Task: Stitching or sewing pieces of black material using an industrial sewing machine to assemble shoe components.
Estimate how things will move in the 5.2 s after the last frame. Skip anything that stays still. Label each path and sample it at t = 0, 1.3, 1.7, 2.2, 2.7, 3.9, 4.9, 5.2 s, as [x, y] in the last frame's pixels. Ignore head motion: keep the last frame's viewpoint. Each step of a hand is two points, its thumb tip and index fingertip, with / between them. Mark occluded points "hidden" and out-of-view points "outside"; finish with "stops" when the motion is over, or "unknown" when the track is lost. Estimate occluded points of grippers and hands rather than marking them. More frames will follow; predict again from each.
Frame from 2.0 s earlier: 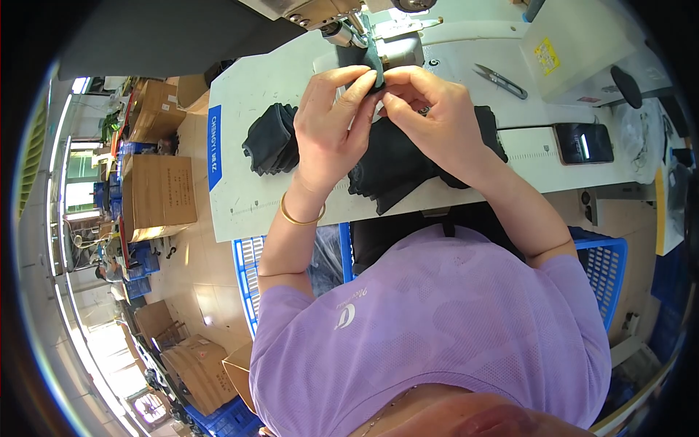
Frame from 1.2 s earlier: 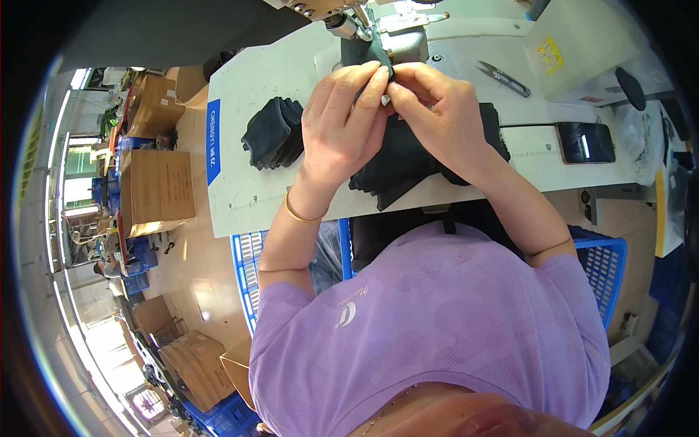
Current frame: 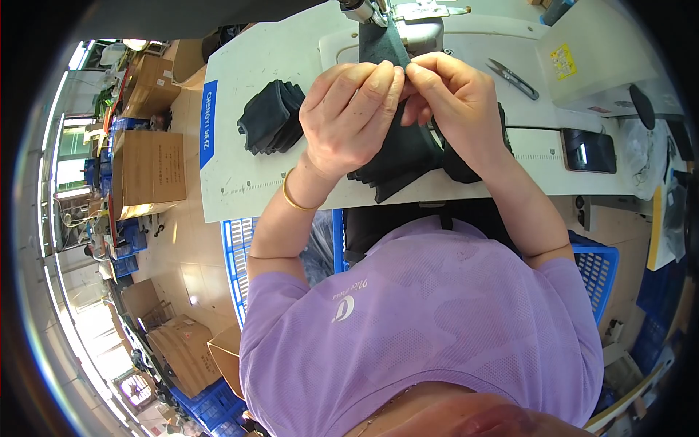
black stitched fabric shoe piece: [380, 47] [380, 34] [375, 30] [376, 44] [371, 47] [256, 86] [262, 117] [262, 117]
black notched fabric panel: [402, 147] [402, 147] [402, 147] [402, 147] [402, 147] [402, 147] [380, 139] [404, 136]
black rounded fabric piece: [459, 166] [459, 166] [459, 166] [459, 166] [459, 166] [459, 166] [476, 102] [450, 155]
left hand: [391, 92]/[397, 72] [373, 76]/[386, 53] [366, 63]/[378, 40] [365, 43]/[374, 26] [363, 39]/[373, 23] [254, 105]/[248, 78] [407, 122]/[404, 111] [414, 111]/[405, 102]
right hand: [417, 68]/[400, 81] [406, 57]/[395, 74] [404, 63]/[391, 77] [399, 73]/[386, 89] [385, 91]/[375, 106] [462, 122]/[469, 104] [509, 111]/[517, 94] [453, 111]/[448, 98]

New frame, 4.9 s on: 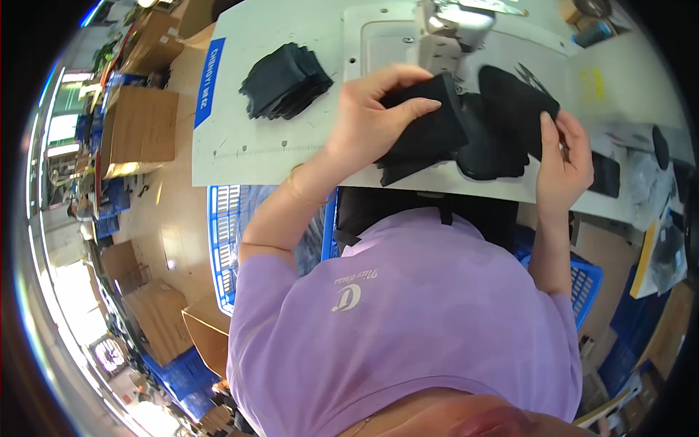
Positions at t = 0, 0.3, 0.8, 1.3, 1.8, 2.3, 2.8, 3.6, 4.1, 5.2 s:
black notched fabric panel: [424, 118] [477, 122] [486, 128] [484, 127] [479, 110] [479, 115] [471, 104] [433, 49] stops
black rounded fabric piece: [517, 104] [508, 153] [511, 157] [510, 158] hidden hidden hidden hidden hidden hidden
left hand: [435, 107]/[434, 95] [453, 97]/[447, 86] [456, 98]/[448, 87] [461, 89]/[459, 81] [434, 62]/[432, 53] [433, 65]/[433, 54] [432, 55]/[432, 46] [420, 7]/[422, 1] [421, 6]/[425, 0] [398, 6]/outside
right hand: [537, 119]/[548, 105] [493, 106]/[489, 92] [488, 110]/[482, 97] [486, 105]/[480, 97] [481, 119]/[482, 107] [488, 109]/[482, 109] [484, 106]/[479, 104] [465, 57]/[458, 59] [464, 58]/[455, 61] [473, 73]/[456, 81]

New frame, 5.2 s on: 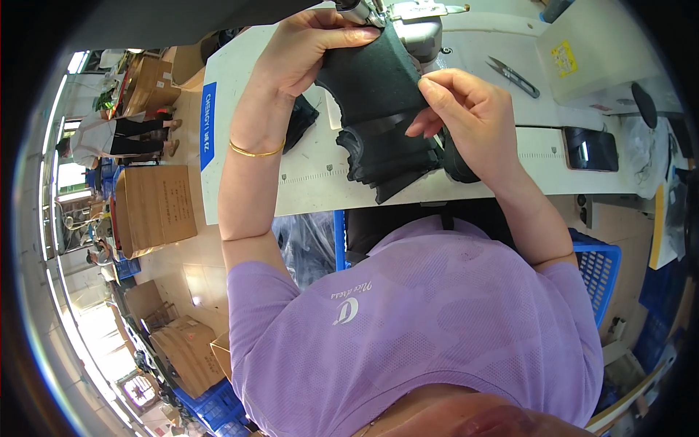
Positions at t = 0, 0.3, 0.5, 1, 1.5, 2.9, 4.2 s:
black notched fabric panel: [371, 76] [366, 76] [365, 73] [361, 62] [375, 54] [378, 44] [375, 33]
left hand: [352, 34]/[355, 26] [357, 34]/[361, 22] [361, 32]/[364, 16] [346, 21]/[350, 12] [365, 40]/[344, 17] [384, 86]/[391, 63] [366, 62]/[379, 40]
right hand: [427, 84]/[415, 95] [419, 87]/[408, 94] [416, 83]/[404, 90] [410, 64]/[397, 73] [402, 61]/[392, 66] [412, 70]/[406, 84] [403, 58]/[390, 72]

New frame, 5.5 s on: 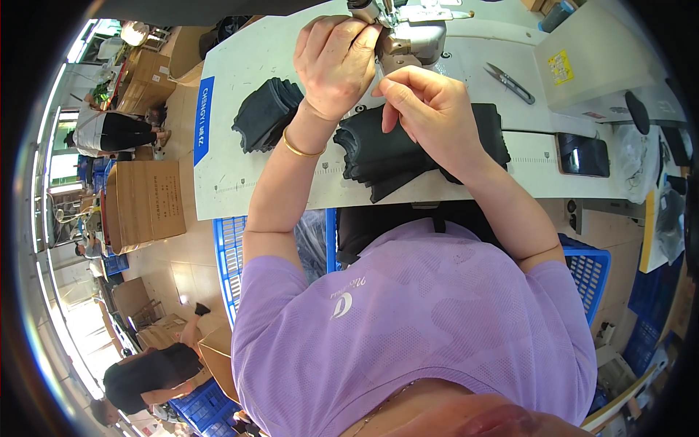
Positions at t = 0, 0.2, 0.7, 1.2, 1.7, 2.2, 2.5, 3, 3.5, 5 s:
black notched fabric panel: [379, 46] [380, 45] [340, 62] [391, 147] [247, 104] [256, 116] stops
black notched fabric panel: [380, 144] [380, 144] [380, 144] [380, 144] [380, 144] [380, 144] [380, 144] [368, 144] [379, 144] [421, 170]
black rounded fabric piece: [489, 131] [489, 131] [489, 131] [489, 131] [489, 131] [489, 131] [489, 131] [452, 142] [454, 142] [454, 172]
left hand: [369, 40]/[377, 25] [367, 35]/[376, 25] [322, 58]/[332, 55] [353, 131]/[372, 131] [245, 115]/[244, 106] [400, 125]/[381, 102] [408, 123]/[386, 104] [410, 122]/[392, 96] [399, 109]/[398, 103] [414, 130]/[407, 124]
right hand: [387, 87]/[379, 99] [383, 95]/[377, 108] [408, 107]/[406, 105] [431, 125]/[424, 124] [468, 128]/[455, 123] [484, 134]/[503, 114] [486, 135]/[498, 113] [488, 132]/[500, 114] [484, 128]/[498, 116] [451, 123]/[448, 113]

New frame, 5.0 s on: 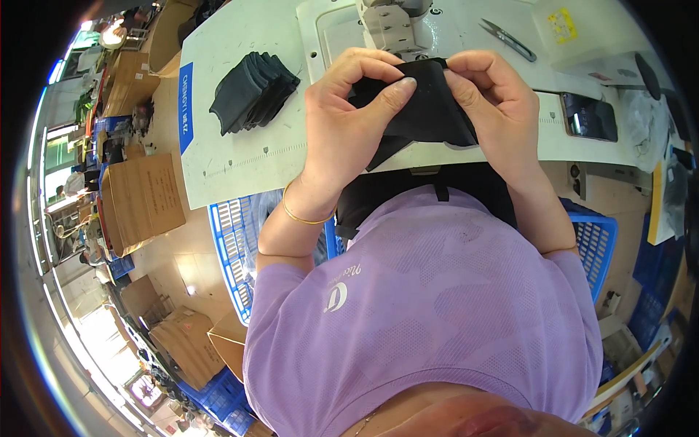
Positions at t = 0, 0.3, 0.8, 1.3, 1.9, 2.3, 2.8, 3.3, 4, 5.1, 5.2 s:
black notched fabric panel: [421, 108] [423, 104] [426, 100] [427, 95] [387, 57] [357, 58] [344, 5] outside [347, 0] outside outside
left hand: [408, 87]/[398, 80] [406, 84]/[393, 77] [407, 78]/[395, 69] [413, 73]/[410, 64] [362, 37]/[355, 24] [366, 27]/[364, 18] outside outside outside outside outside
right hand: [450, 77]/[445, 66] [446, 78]/[442, 69] [442, 76]/[439, 70] [438, 76]/[435, 70] [439, 85]/[435, 79] [436, 82]/[426, 84] [424, 39]/[410, 44] [416, 39]/[402, 49] [413, 42]/[398, 54] [410, 34]/[388, 45] [407, 28]/[385, 40]

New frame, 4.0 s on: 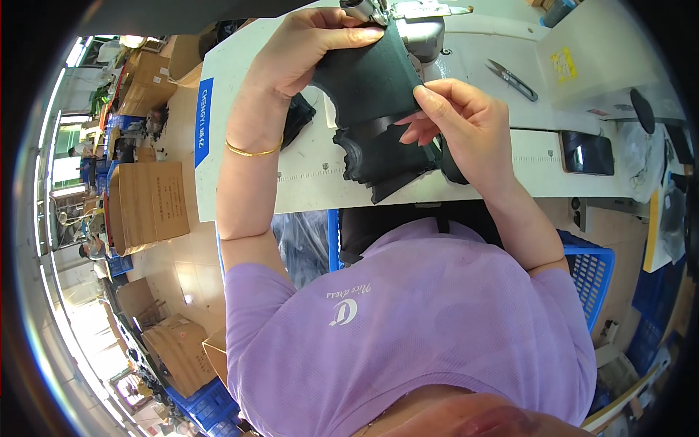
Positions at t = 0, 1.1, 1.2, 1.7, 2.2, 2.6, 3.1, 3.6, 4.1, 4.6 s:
black notched fabric panel: [367, 76] [359, 71] [357, 68] [353, 57] [384, 49] [381, 50] [379, 39] stops
left hand: [360, 32]/[363, 26] [369, 28]/[372, 9] [367, 24]/[372, 7] [356, 12]/outside [366, 33]/[349, 6] [395, 68]/[380, 34] [381, 75]/[391, 60] [386, 84]/[394, 64] [381, 75]/[391, 57] [374, 80]/[388, 54]
right hand: [420, 91]/[407, 100] [418, 83]/[398, 91] [416, 78]/[396, 86] [411, 63]/[392, 74] [409, 55]/[391, 59] [416, 65]/[404, 56] [417, 62]/[401, 68] [418, 58]/[404, 70] [413, 64]/[403, 75] [408, 59]/[396, 72]

